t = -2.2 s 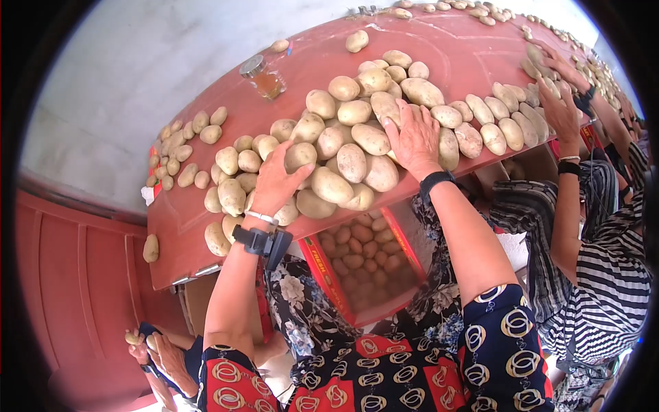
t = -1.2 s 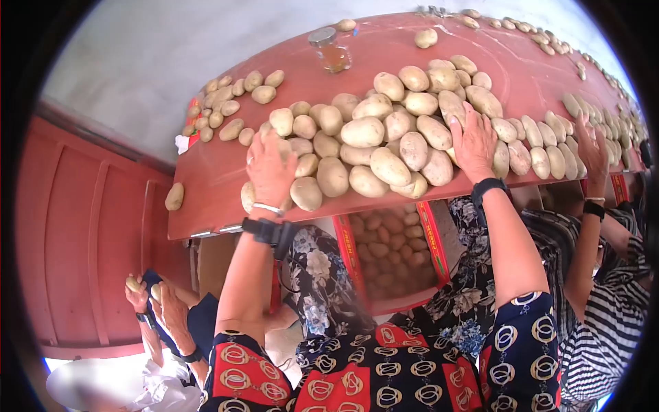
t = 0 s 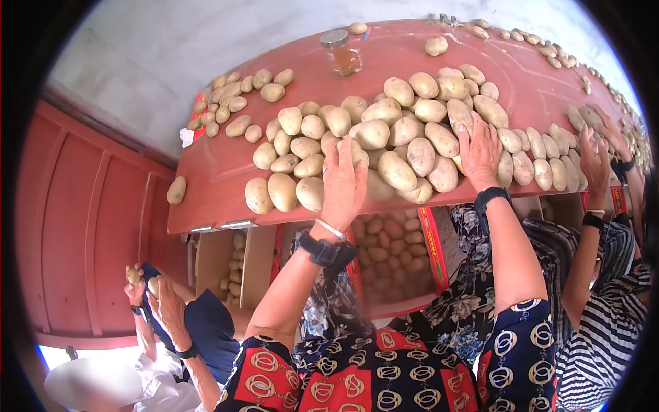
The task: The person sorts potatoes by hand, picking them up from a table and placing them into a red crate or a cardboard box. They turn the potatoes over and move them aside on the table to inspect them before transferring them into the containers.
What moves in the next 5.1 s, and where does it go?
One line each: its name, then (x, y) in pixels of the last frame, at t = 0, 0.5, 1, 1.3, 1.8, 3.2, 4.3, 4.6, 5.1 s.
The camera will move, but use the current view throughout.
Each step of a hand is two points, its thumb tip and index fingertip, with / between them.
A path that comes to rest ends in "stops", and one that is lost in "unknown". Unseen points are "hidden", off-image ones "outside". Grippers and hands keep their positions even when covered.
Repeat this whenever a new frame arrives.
pale yellow oblong potato: (290, 121) (290, 121) (290, 121) (290, 121) (294, 121) (312, 107) (297, 106) (288, 100) (284, 148)
left hand: (365, 162)/(346, 134) (279, 171)/(256, 155) (260, 178)/(250, 175) (284, 142)/(261, 115) (300, 139)/(301, 114) (318, 111)/(312, 105) (303, 105)/(296, 100) (289, 91)/(288, 93) (284, 138)/(283, 128)

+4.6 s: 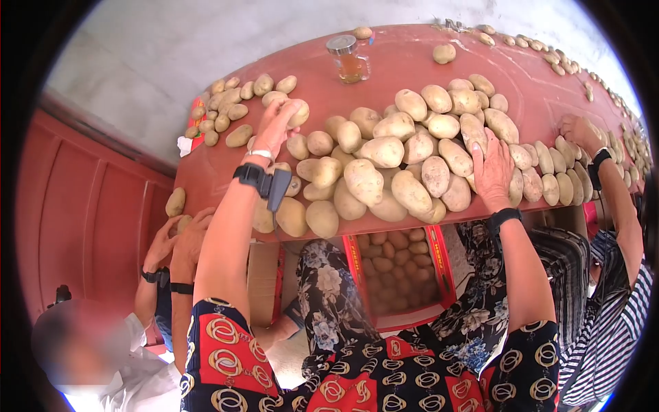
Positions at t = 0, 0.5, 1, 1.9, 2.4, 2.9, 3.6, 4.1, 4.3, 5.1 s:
pale yellow oblong potato: (297, 112) (292, 163) stops
small pinkish-tan potato: hidden hidden hidden hidden hidden (363, 273) (308, 186) stops
left hand: (298, 102)/(296, 104) (292, 153)/(290, 141) (285, 184)/(269, 173) (289, 183)/(280, 173) (289, 186)/(281, 176) (288, 185)/(282, 176) (284, 179)/(283, 180) (305, 174)/(281, 169) (304, 172)/(271, 165) (297, 180)/(273, 163)
right hand: (474, 147)/(487, 129) (474, 146)/(487, 128) (472, 144)/(485, 127) (408, 262)/(408, 259) (415, 273)/(417, 271) (366, 283)/(360, 267) (329, 198)/(319, 187) (396, 254)/(400, 253) (402, 245)/(402, 242) (380, 256)/(378, 247)

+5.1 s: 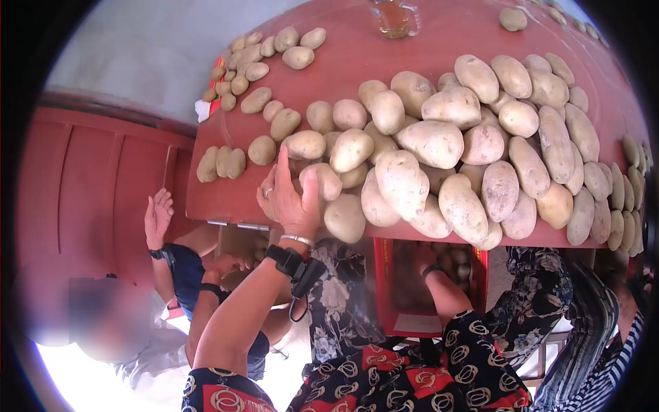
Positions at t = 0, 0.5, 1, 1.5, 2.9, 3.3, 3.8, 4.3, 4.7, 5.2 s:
beige oval potato: hidden hidden hidden hidden (317, 201) (334, 111) (344, 118) stops
right hand: (414, 248)/(414, 237) (402, 268)/(406, 261) (397, 300)/(394, 297) (398, 293)/(399, 289) (314, 240)/(300, 177) (339, 110)/(320, 87) (431, 53)/(428, 47) (542, 175)/(541, 145) (465, 187)/(478, 143) (465, 188)/(479, 144)

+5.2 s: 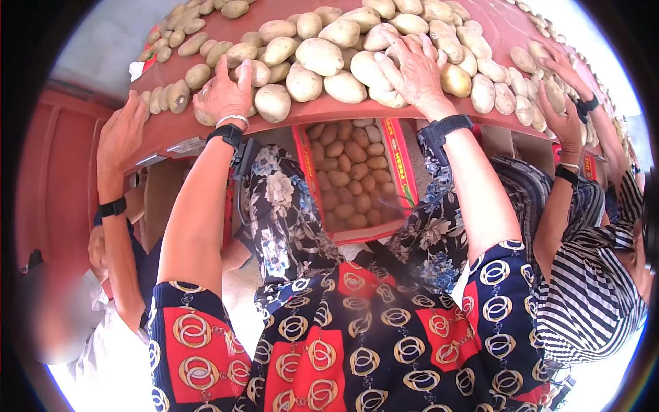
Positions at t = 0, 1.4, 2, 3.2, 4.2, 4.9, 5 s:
right hand: (375, 60)/(383, 33) (378, 59)/(386, 34) (417, 82)/(410, 78) (376, 142)/(380, 154) (466, 98)/(459, 84) (430, 136)/(431, 168) (410, 155)/(411, 179)

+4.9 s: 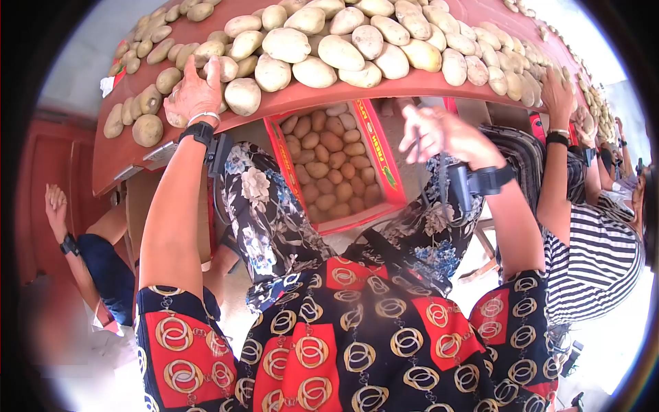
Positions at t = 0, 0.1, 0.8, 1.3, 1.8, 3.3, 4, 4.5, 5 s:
pinkish speckled potato: (368, 41) (368, 41) (368, 41) (368, 41) (368, 41) (368, 41) (367, 42) (362, 43) (362, 117)
right hand: (406, 106)/(412, 139) (388, 130)/(393, 156) (293, 220)/(293, 216) (335, 61)/(333, 44) (327, 60)/(324, 33) (361, 139)/(357, 136) (374, 39)/(381, 19) (358, 50)/(357, 25) (350, 109)/(341, 98)

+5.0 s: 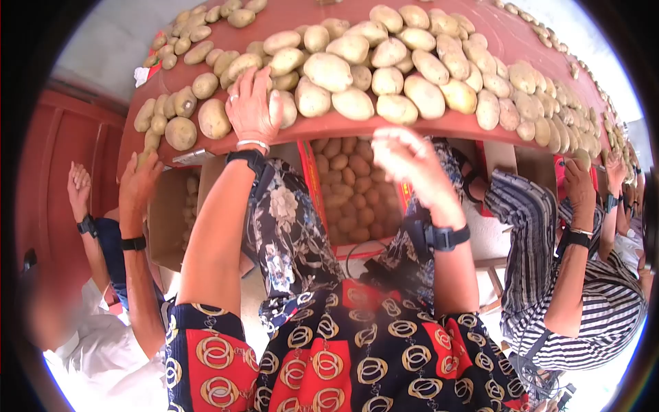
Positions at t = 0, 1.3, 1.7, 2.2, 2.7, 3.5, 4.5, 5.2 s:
large pale oval potato: (327, 71) (318, 70) (319, 69) (397, 135) (379, 195) hidden hidden hidden
right hand: (384, 151)/(377, 137) (320, 71)/(315, 63) (324, 80)/(307, 61) (397, 125)/(387, 111) (378, 180)/(379, 164) (418, 71)/(429, 53) (361, 193)/(364, 177) (403, 60)/(409, 42)

